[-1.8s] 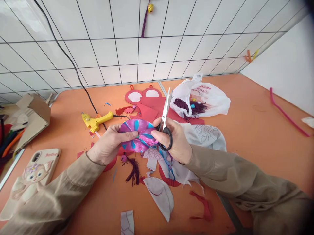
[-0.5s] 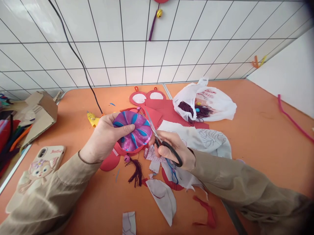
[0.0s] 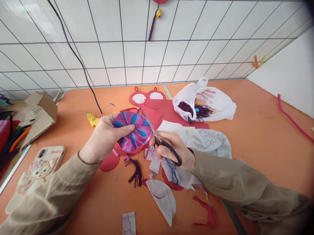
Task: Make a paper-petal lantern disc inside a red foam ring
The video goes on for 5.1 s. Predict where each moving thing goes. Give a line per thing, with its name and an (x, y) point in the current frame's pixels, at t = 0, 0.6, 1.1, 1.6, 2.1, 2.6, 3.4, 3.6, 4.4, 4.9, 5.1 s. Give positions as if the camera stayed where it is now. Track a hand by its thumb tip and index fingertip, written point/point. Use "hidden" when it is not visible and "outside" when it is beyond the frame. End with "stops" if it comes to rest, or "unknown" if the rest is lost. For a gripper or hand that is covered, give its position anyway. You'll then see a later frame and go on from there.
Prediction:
pink and blue petal disc: (133, 131) (132, 130) (130, 130) (140, 139) (144, 140) (141, 139) (143, 137) (140, 136) (130, 128) stops
black-handled scissors: (156, 135) (155, 136) (154, 137) (159, 124) (164, 122) (162, 124) (165, 123) (161, 124) (156, 130) (154, 132) (155, 133)
left hand: (140, 125)/(138, 120) (140, 125)/(136, 119) (138, 125)/(137, 121) (150, 137)/(145, 130) (152, 144)/(148, 139) (148, 135)/(144, 135) (148, 134)/(147, 133) (144, 131)/(143, 130) (136, 129)/(131, 126) stops
right hand: (155, 150)/(154, 148) (154, 149)/(156, 149) (149, 150)/(155, 149) (144, 139)/(154, 133) (148, 135)/(156, 131) (149, 137)/(155, 134) (149, 134)/(155, 132) (147, 138)/(153, 136) (158, 137)/(149, 142) (158, 149)/(148, 146) (158, 149)/(149, 145)

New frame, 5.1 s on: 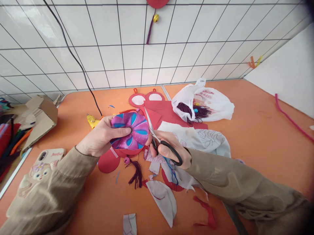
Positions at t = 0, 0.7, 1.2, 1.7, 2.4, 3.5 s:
pink and blue petal disc: (130, 131) (132, 131) (131, 130) (129, 129) (124, 127) (132, 130)
black-handled scissors: (154, 134) (154, 135) (154, 135) (154, 135) (152, 136) (162, 132)
left hand: (136, 131)/(129, 129) (139, 130)/(135, 126) (137, 130)/(130, 127) (135, 129)/(131, 123) (127, 123)/(125, 121) (126, 114)/(131, 121)
right hand: (157, 150)/(148, 146) (156, 147)/(150, 146) (155, 147)/(152, 146) (152, 147)/(152, 147) (147, 149)/(152, 150) (167, 141)/(167, 132)

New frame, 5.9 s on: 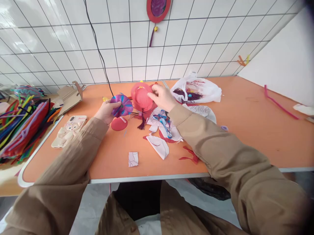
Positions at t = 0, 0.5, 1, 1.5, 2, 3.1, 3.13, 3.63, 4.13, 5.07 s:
pink and blue petal disc: (122, 105) (110, 99) (114, 104) (124, 109) (130, 121) (129, 120) (129, 120) (130, 116) (132, 117) (134, 118)
red disc with yellow loop and tassel: (143, 100) (129, 115) (131, 131) (131, 131) (130, 128) (129, 122) (129, 122) (130, 117) (132, 118) (133, 118)
red foam ring: (142, 96) (132, 103) (142, 108) hidden hidden hidden hidden hidden hidden hidden
left hand: (122, 103)/(122, 100) (114, 98)/(112, 97) (114, 101)/(113, 99) (125, 102)/(122, 104) (133, 117)/(130, 117) (132, 114)/(128, 115) (132, 114)/(128, 114) (129, 108)/(128, 110) (131, 109)/(129, 112) (133, 111)/(132, 113)
right hand: (148, 94)/(153, 96) (135, 103)/(140, 106) (149, 105)/(152, 108) (136, 122)/(138, 121) (138, 119)/(138, 119) (134, 115)/(135, 111) (135, 114)/(136, 111) (136, 110)/(136, 107) (135, 109)/(142, 113) unknown

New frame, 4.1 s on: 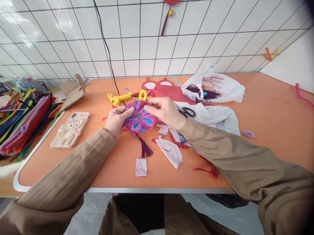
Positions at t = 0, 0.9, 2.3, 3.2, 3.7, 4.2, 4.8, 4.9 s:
pink and blue petal disc: (139, 117) (141, 118) (135, 112) (134, 111) stops
red disc with yellow loop and tassel: (139, 118) (141, 119) (134, 114) (132, 113) stops
left hand: (139, 108)/(136, 110) (141, 110)/(139, 112) (133, 104)/(131, 107) (131, 103)/(128, 106) stops

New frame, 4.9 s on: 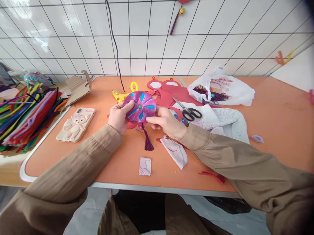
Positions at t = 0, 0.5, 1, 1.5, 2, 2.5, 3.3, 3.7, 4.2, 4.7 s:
pink and blue petal disc: (140, 107) (144, 110) (150, 117) (150, 117) (149, 116) (149, 116) (147, 116) (145, 116) (145, 116) (138, 111)
red disc with yellow loop and tassel: (139, 109) (143, 112) (150, 117) (150, 117) (149, 116) (149, 116) (147, 116) (145, 115) (146, 115) (138, 111)
left hand: (137, 99)/(135, 103) (143, 102)/(140, 105) (152, 108)/(149, 111) (150, 107)/(146, 111) (149, 106)/(146, 110) (148, 106)/(146, 109) (148, 106)/(144, 109) (145, 106)/(141, 109) (143, 105)/(141, 111) (135, 100)/(135, 111)
right hand: (145, 119)/(150, 118) (149, 103)/(155, 111) (149, 104)/(152, 106) (149, 104)/(154, 107) (148, 104)/(152, 108) (149, 104)/(157, 111) (151, 99)/(159, 112) (154, 99)/(159, 110) (133, 93)/(127, 89) (119, 92)/(117, 89)

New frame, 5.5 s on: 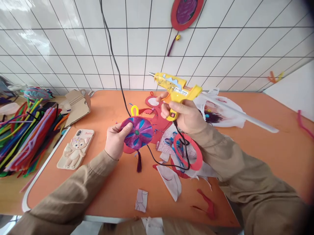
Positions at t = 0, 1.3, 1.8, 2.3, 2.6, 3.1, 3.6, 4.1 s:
pink and blue petal disc: (137, 133) (141, 121) (140, 122) (143, 123) (142, 122) (147, 126) (148, 128) (148, 129)
red disc with yellow loop and tassel: (137, 133) (142, 121) (140, 123) (143, 122) (142, 122) (147, 124) stops
yellow hot glue gun: (177, 90) (179, 104) (176, 105) (178, 108) (175, 112) (177, 109) (174, 112) (172, 114)
left hand: (134, 123)/(133, 128) (141, 112)/(138, 117) (140, 113)/(142, 116) (142, 113)/(140, 118) (142, 113)/(141, 118) (147, 117)/(146, 122) stops
right hand: (167, 102)/(163, 100) (165, 114)/(165, 110) (164, 113)/(164, 113) (168, 116)/(167, 117) (165, 121)/(166, 121) (162, 118)/(166, 116) (160, 122)/(162, 119) (159, 125)/(158, 122)

